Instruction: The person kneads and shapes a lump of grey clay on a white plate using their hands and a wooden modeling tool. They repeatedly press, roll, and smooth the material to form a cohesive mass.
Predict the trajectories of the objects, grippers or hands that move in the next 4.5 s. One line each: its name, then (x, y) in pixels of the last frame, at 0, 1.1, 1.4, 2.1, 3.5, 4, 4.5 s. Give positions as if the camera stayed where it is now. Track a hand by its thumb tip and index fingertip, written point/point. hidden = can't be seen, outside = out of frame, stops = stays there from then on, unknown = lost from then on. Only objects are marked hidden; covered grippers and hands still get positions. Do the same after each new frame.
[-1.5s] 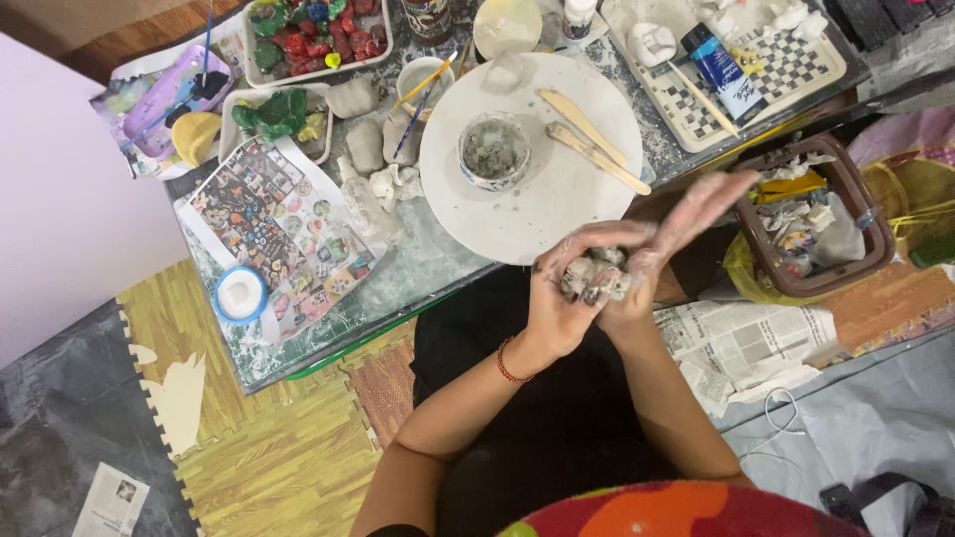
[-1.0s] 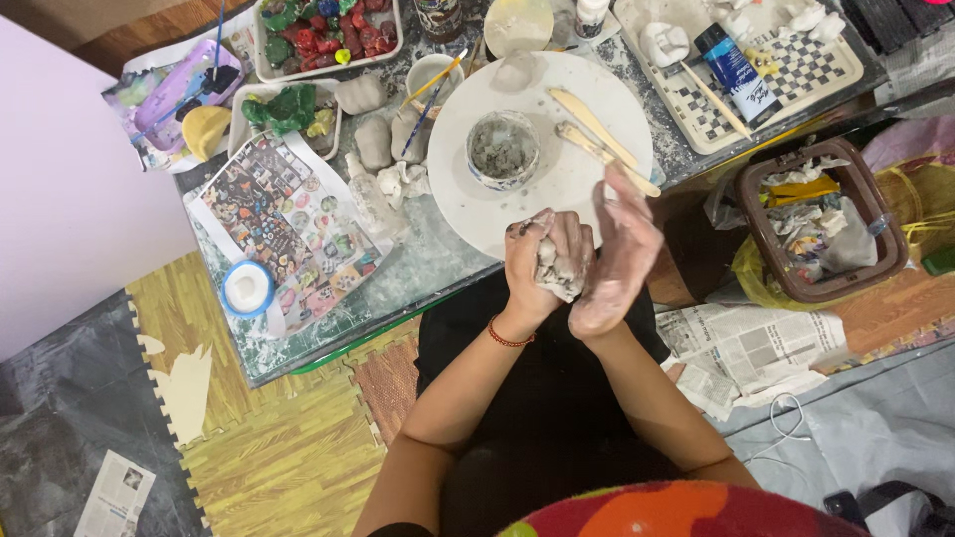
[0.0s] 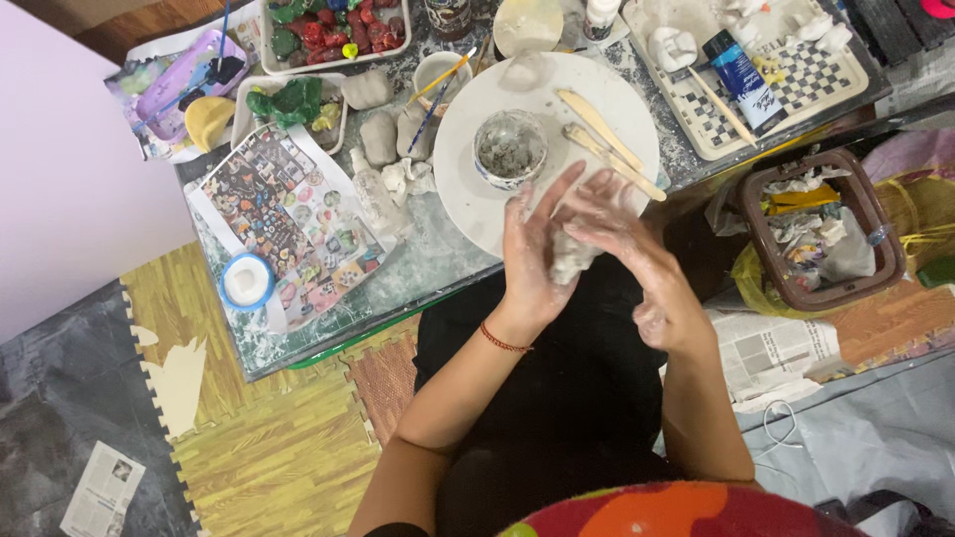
lump of wet grey clay: (571, 254) (592, 264) (585, 281) (609, 294) (601, 217) (607, 231) (600, 223)
left hand: (529, 185)/(603, 169) (560, 202)/(580, 263) (575, 248)/(602, 178) (645, 385)/(627, 196) (585, 226)/(578, 196) (587, 236)/(578, 216) (582, 231)/(567, 192)
right hand: (640, 313)/(582, 238) (683, 245)/(642, 201) (652, 236)/(621, 162) (651, 229)/(589, 229) (612, 229)/(630, 192) (604, 238)/(585, 221) (606, 218)/(592, 220)

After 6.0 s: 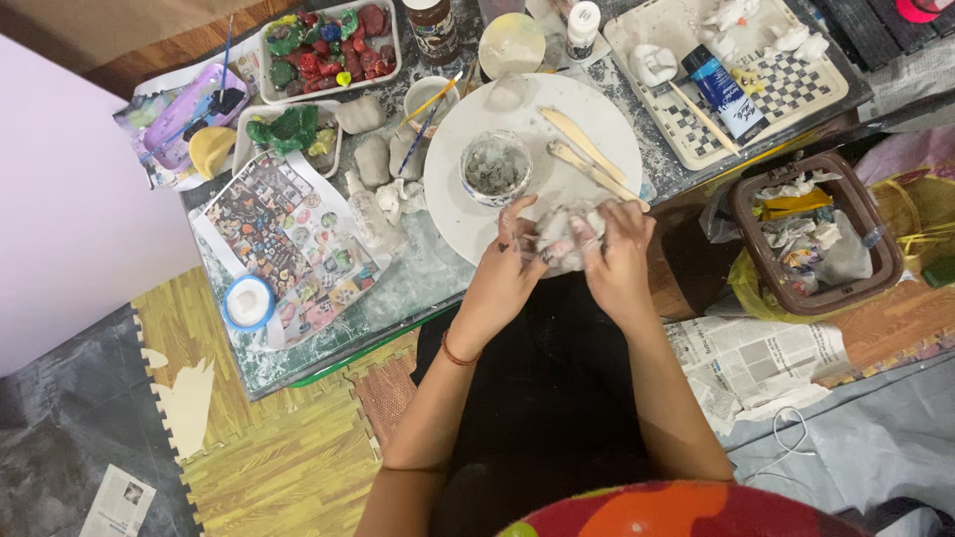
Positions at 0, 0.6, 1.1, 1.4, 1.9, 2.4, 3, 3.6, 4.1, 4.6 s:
lump of wet grey clay: (566, 239) (546, 223) stops
wooden spatula modeling tool: (597, 175) (597, 175) (579, 205) (603, 202) (600, 223) (594, 225) (583, 222) (588, 225) stops
left hand: (546, 257)/(530, 198) (498, 245)/(488, 201) (526, 242)/(509, 202) (545, 248)/(520, 193) (604, 248)/(553, 178) (591, 250)/(554, 193) (571, 256)/(548, 214) (568, 253)/(544, 205) (562, 247)/(540, 207) (558, 244)/(537, 198)
right hand: (573, 226)/(587, 209) (600, 218)/(626, 197) (596, 228)/(619, 214) (620, 231)/(629, 220) (619, 264)/(620, 246) (624, 268)/(621, 259) (615, 262)/(626, 260) (613, 272)/(627, 264) stops

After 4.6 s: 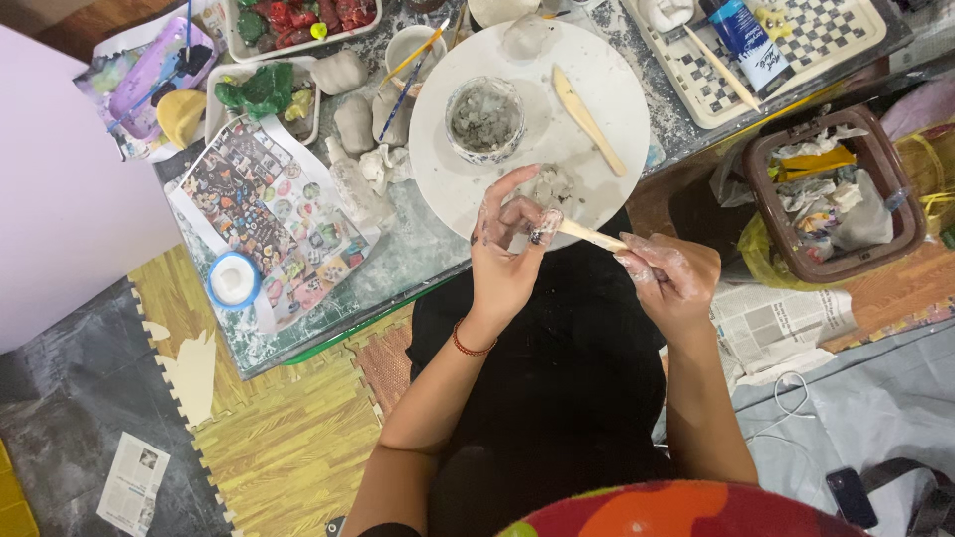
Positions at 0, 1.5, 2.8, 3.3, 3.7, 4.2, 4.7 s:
lump of wet grey clay: (548, 192) (548, 192) (548, 192) (538, 195) (537, 193) (539, 198) (528, 197)
wooden spatula modeling tool: (588, 234) (595, 246) (611, 230) (604, 226) (603, 223) (599, 224) (614, 222)
left hand: (558, 222)/(534, 171) (597, 241)/(550, 153) (528, 208)/(543, 178) (541, 202)/(536, 193) (543, 216)/(522, 204) (536, 230)/(538, 187) (529, 231)/(520, 197)
right hand: (617, 253)/(632, 243) (623, 255)/(613, 294) (643, 248)/(640, 282) (632, 245)/(631, 278) (631, 243)/(622, 272) (628, 244)/(621, 275) (643, 241)/(637, 278)

